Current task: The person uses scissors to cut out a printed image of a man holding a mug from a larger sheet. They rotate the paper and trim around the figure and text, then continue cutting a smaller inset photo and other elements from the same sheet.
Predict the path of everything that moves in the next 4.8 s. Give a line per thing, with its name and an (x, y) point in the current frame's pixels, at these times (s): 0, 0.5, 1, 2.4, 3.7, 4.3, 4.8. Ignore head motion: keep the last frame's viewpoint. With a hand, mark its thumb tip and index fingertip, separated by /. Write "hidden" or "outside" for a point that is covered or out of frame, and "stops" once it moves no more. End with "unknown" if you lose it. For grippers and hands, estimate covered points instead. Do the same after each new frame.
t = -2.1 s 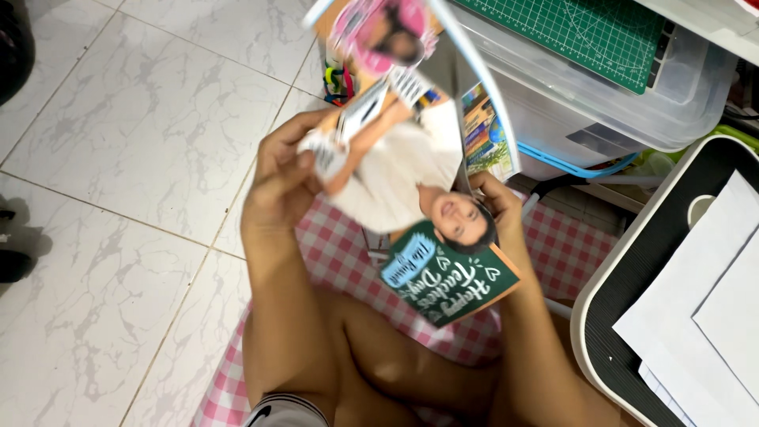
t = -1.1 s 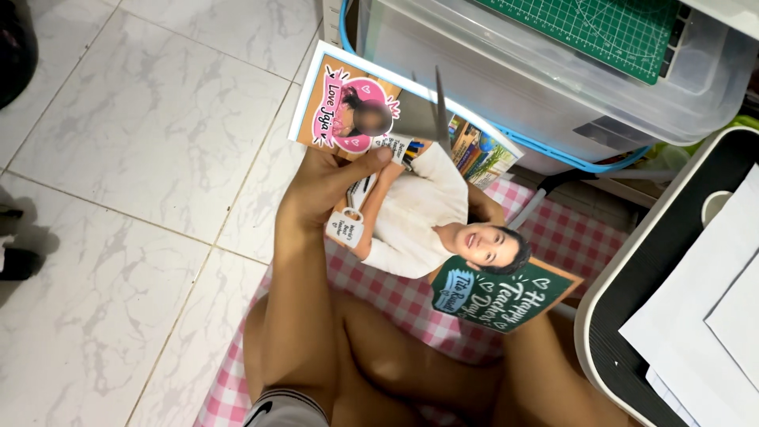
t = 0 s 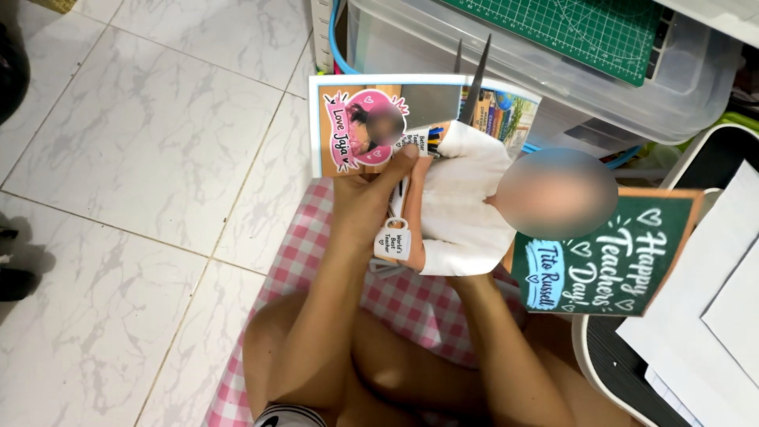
printed Teachers' Day picture of a man: (460, 199) (471, 196) (480, 196) (439, 238) (372, 204) (345, 165) (332, 156)
black-handled scissors: (466, 116) (470, 118) (473, 115) (453, 184) (462, 134) (465, 143) (433, 197)
paper offcut printed with books and a plant: (500, 116) (501, 111) (502, 108) (501, 197) (478, 213) stops
left hand: (410, 149)/(402, 137) (419, 153)/(409, 136) (423, 154)/(414, 140) (413, 187)/(412, 181) (261, 116)/(348, 147) (325, 145)/(314, 120) (308, 136)/(295, 113)
right hand: (422, 232)/(430, 202) (424, 217)/(430, 191) (420, 204)/(423, 184) (422, 276)/(419, 289) (435, 152)/(449, 130) (428, 159)/(451, 140) (432, 229)/(421, 210)

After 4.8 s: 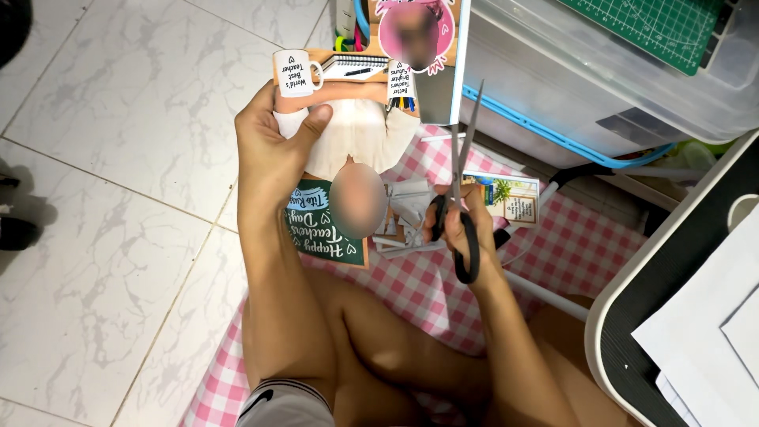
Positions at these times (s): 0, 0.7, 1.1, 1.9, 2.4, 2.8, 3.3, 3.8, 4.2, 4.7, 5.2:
printed Teachers' Day picture of a man: (353, 130) (364, 139) (366, 138) (367, 140) (367, 141) (369, 139) (378, 139) stops
black-handled scissors: (457, 180) (460, 179) (463, 173) (463, 174) (464, 174) (451, 178) (444, 171) (443, 167) (447, 170) stops
left hand: (329, 106)/(316, 79) (343, 112)/(332, 84) (345, 112)/(336, 87) (346, 113)/(337, 89) (347, 114)/(339, 92) (349, 115)/(341, 92) (358, 116)/(349, 93) (359, 116)/(351, 87) (359, 118)/(351, 91) (365, 118)/(357, 90) (364, 118)/(358, 92)
right hand: (455, 215)/(441, 194) (458, 209)/(443, 190) (462, 206)/(446, 188) (464, 208)/(447, 188) (464, 208)/(447, 190) (451, 214)/(435, 191) (443, 203)/(427, 187) (441, 192)/(425, 196) (443, 194)/(432, 186) stops

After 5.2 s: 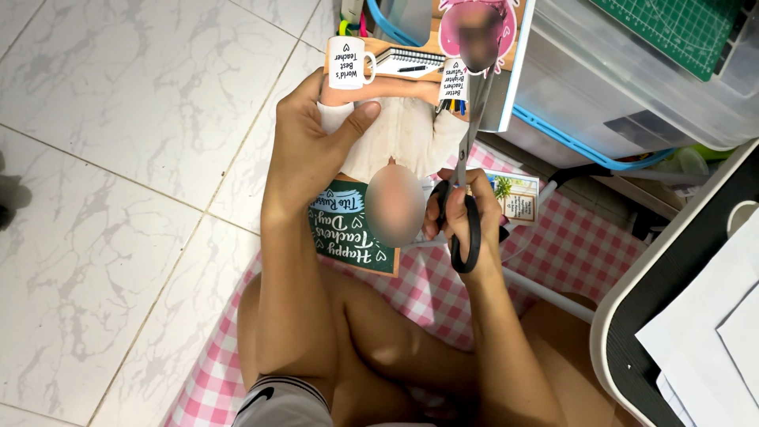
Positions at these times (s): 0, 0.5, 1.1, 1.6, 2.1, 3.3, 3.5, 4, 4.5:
printed Teachers' Day picture of a man: (395, 128) (395, 128) (394, 130) (391, 132) (388, 132) (389, 133) (390, 131) (397, 145) (398, 145)
left hand: (375, 104)/(371, 76) (376, 105)/(369, 77) (375, 106)/(370, 81) (372, 108)/(365, 78) (368, 108)/(363, 78) (370, 106)/(364, 77) (370, 107)/(364, 77) (381, 121)/(377, 91) (380, 121)/(376, 92)
right hand: (458, 188)/(442, 182) (459, 189)/(442, 182) (458, 191)/(443, 185) (457, 201)/(449, 191) (454, 201)/(447, 189) (448, 203)/(447, 189) (452, 200)/(449, 188) (465, 203)/(451, 185) (462, 199)/(453, 186)

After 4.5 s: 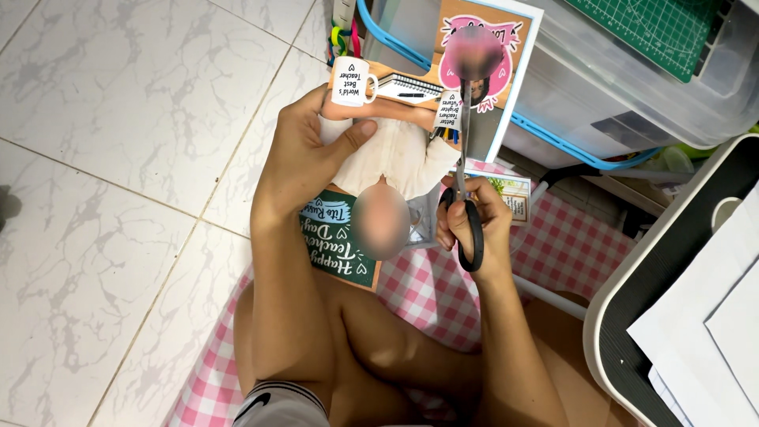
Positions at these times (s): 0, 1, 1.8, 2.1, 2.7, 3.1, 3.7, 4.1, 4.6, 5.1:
printed Teachers' Day picture of a man: (391, 148) (389, 146) (397, 51) (409, 23) (369, 80) (372, 83) (380, 89) (382, 87) (381, 87) (357, 57)
black-handled scissors: (460, 170) (458, 168) (458, 109) (471, 106) (449, 141) (450, 145) (457, 144) (454, 144) (454, 145) (435, 163)
left hand: (373, 124)/(370, 96) (372, 120)/(366, 93) (412, 166)/(424, 200) (394, 125)/(441, 98) (403, 100)/(416, 129) (407, 114)/(423, 139) (422, 113)/(428, 152) (425, 113)/(427, 151) (428, 128)/(430, 121) (391, 90)/(387, 84)
right hand: (455, 201)/(446, 189) (444, 199)/(443, 186) (432, 128)/(443, 115) (448, 128)/(448, 122) (438, 175)/(421, 157) (453, 179)/(421, 158) (457, 170)/(429, 154) (450, 170)/(426, 166) (448, 169)/(427, 167) (454, 194)/(408, 173)

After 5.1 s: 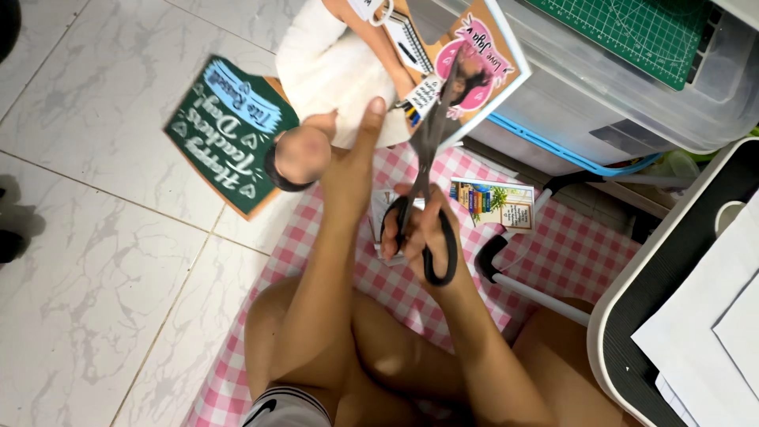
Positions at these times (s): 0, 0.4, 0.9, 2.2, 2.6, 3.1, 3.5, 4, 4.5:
printed Teachers' Day picture of a man: (344, 81) (358, 82) (377, 96) (374, 100) (374, 98) (377, 99) (372, 89) (370, 88) (377, 94)
black-handled scissors: (423, 176) (432, 170) (447, 162) (445, 167) (446, 168) (446, 167) (447, 166) (439, 186) (450, 190)
left hand: (376, 109)/(375, 103) (385, 115)/(388, 122) (401, 127)/(412, 154) (400, 130)/(408, 134) (399, 133)/(406, 138) (401, 132)/(410, 138) (396, 127)/(398, 133) (383, 122)/(381, 125) (388, 130)/(389, 123)
right hand: (441, 205)/(400, 186) (451, 197)/(406, 183) (463, 192)/(422, 169) (449, 193)/(425, 179) (448, 195)/(427, 179) (448, 194)/(426, 179) (445, 198)/(428, 179) (459, 212)/(420, 199) (465, 226)/(432, 201)

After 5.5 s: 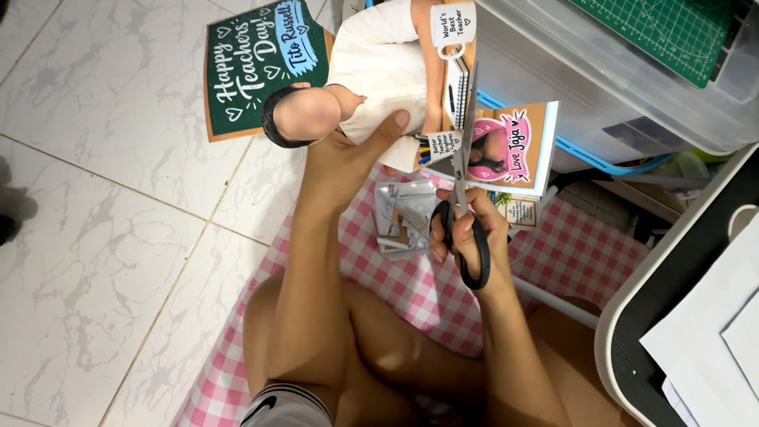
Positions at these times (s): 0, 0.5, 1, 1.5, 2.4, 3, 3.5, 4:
printed Teachers' Day picture of a man: (389, 78) (383, 77) (381, 79) (378, 82) (418, 47) (404, 56) (419, 61) (417, 49)
left hand: (400, 117)/(400, 113) (395, 117)/(391, 104) (390, 120)/(383, 94) (388, 120)/(383, 101) (390, 99)/(298, 46) (409, 112)/(362, 41) (411, 123)/(397, 94) (418, 121)/(398, 71)
right hand: (465, 220)/(441, 201) (459, 223)/(441, 202) (456, 226)/(443, 207) (454, 230)/(443, 207) (440, 202)/(434, 187) (464, 218)/(431, 189) (463, 223)/(439, 200) (455, 212)/(434, 189)

